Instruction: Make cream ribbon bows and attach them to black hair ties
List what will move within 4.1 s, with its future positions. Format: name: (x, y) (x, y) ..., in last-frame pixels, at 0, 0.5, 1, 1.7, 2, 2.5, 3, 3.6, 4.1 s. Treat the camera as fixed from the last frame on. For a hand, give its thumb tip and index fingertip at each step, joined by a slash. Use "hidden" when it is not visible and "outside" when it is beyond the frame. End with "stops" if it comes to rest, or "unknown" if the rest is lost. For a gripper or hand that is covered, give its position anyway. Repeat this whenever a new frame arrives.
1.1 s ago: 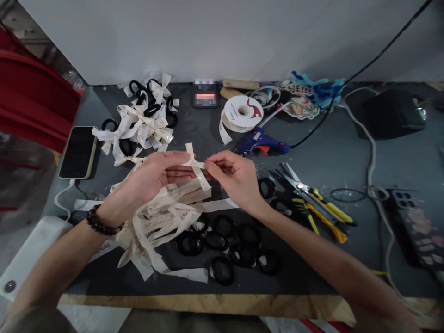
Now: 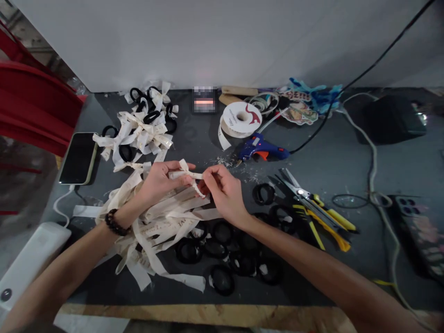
cream ribbon bow: (190, 176) (193, 185) (197, 184) (190, 174) (195, 178) (196, 179) (196, 178) (198, 187) (194, 178)
left hand: (196, 177)/(194, 174) (200, 187)/(195, 193) (202, 185)/(197, 190) (195, 172)/(196, 173) (195, 177)/(194, 179) (199, 183)/(196, 181) (197, 179)/(192, 182) (199, 189)/(198, 193) (198, 179)/(194, 180)
right hand: (202, 173)/(204, 179) (194, 182)/(195, 183) (199, 176)/(200, 179) (201, 174)/(206, 163) (208, 169)/(208, 161) (199, 179)/(202, 169) (204, 178)/(209, 169) (198, 179)/(196, 182) (196, 179)/(198, 177)

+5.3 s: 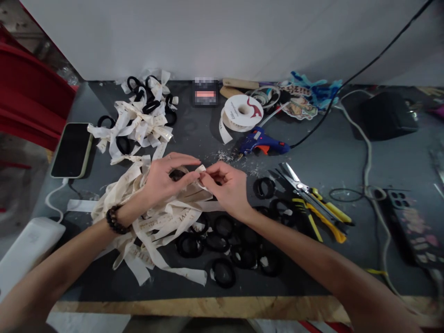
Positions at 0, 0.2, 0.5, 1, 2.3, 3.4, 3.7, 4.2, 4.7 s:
left hand: (200, 173)/(200, 167) (197, 173)/(197, 174) (199, 177)/(196, 177) (203, 185)/(192, 182) (201, 188)/(191, 175) (200, 183)/(196, 166) (200, 187)/(197, 175) (199, 178)/(194, 163) (201, 183)/(196, 159)
right hand: (200, 174)/(202, 178) (200, 175)/(203, 180) (201, 175)/(193, 170) (199, 179)/(199, 181) (199, 176)/(200, 167) (203, 177)/(199, 178) (203, 175)/(197, 177) (199, 176)/(202, 179) (199, 175)/(203, 181)

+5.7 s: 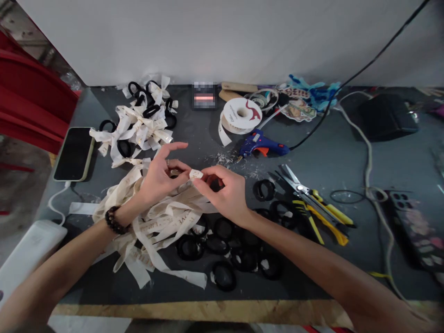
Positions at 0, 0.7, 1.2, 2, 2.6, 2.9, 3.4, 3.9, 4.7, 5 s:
left hand: (195, 174)/(188, 148) (196, 176)/(194, 153) (192, 178)/(187, 173) (200, 180)/(197, 182) (195, 175)/(190, 176) (195, 175)/(189, 173) (194, 177)/(188, 165) (195, 176)/(188, 157) (194, 171)/(190, 151) (196, 175)/(193, 152)
right hand: (195, 180)/(198, 180) (200, 176)/(202, 181) (201, 176)/(201, 181) (202, 175)/(202, 179) (199, 179)/(201, 182) (198, 180)/(201, 184) (198, 177)/(200, 181) (197, 178)/(199, 180) (194, 184)/(198, 190) (197, 179)/(200, 186)

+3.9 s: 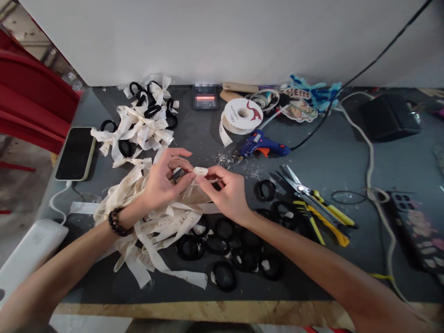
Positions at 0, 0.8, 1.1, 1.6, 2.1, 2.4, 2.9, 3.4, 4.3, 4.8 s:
cream ribbon bow: (198, 174) (193, 180) (195, 180) (199, 176) (199, 173) (200, 175) (200, 173) (197, 179) stops
left hand: (195, 176)/(189, 157) (194, 171)/(190, 151) (197, 175)/(194, 152) (200, 176)/(194, 152) (197, 177)/(190, 152) (195, 178)/(189, 155) (194, 168)/(190, 154) (200, 178)/(194, 176) (200, 188)/(189, 184) (201, 185)/(198, 173)
right hand: (198, 178)/(200, 180) (194, 184)/(198, 190) (198, 179)/(201, 186) (203, 173)/(205, 180) (198, 179)/(202, 183) (200, 180)/(207, 186) (205, 175)/(209, 173) (201, 177)/(200, 177) (200, 178)/(201, 182) (203, 176)/(205, 181)

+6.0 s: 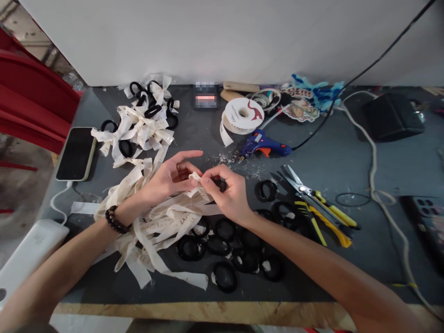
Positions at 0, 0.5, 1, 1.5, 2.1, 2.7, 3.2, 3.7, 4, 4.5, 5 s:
left hand: (201, 184)/(205, 156) (200, 184)/(204, 152) (200, 178)/(202, 155) (199, 175)/(199, 156) (202, 180)/(198, 155) (199, 179)/(206, 157) (198, 176)/(205, 155) (202, 183)/(198, 152) (200, 181)/(198, 152) (201, 177)/(196, 152) (197, 178)/(191, 152)
right hand: (201, 178)/(203, 183) (203, 176)/(204, 182) (205, 174)/(206, 179) (198, 178)/(200, 182) (202, 174)/(203, 180) (199, 177)/(203, 182) (200, 178)/(206, 176) (201, 175)/(208, 176) (203, 175)/(210, 174) (201, 176)/(210, 176) (202, 177)/(209, 170)

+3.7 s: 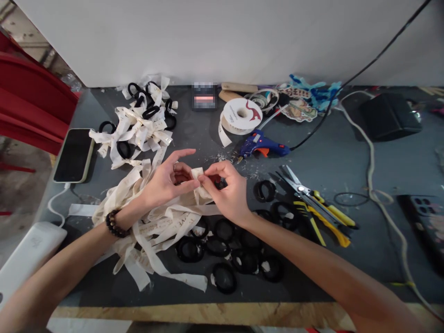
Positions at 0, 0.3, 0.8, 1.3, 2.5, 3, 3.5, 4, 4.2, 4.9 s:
left hand: (201, 184)/(197, 153) (199, 182)/(197, 153) (200, 178)/(195, 153) (196, 179)/(189, 153) (193, 177)/(183, 146) (196, 177)/(184, 146) (197, 178)/(191, 151) (195, 171)/(185, 145) (201, 182)/(191, 147) (201, 177)/(197, 161)
right hand: (200, 176)/(208, 176) (202, 176)/(209, 175) (200, 177)/(209, 176) (201, 178)/(208, 171) (200, 178)/(201, 187) (199, 176)/(201, 184) (204, 175)/(203, 187) (201, 175)/(201, 176) (203, 172)/(202, 177) (208, 173)/(206, 176)

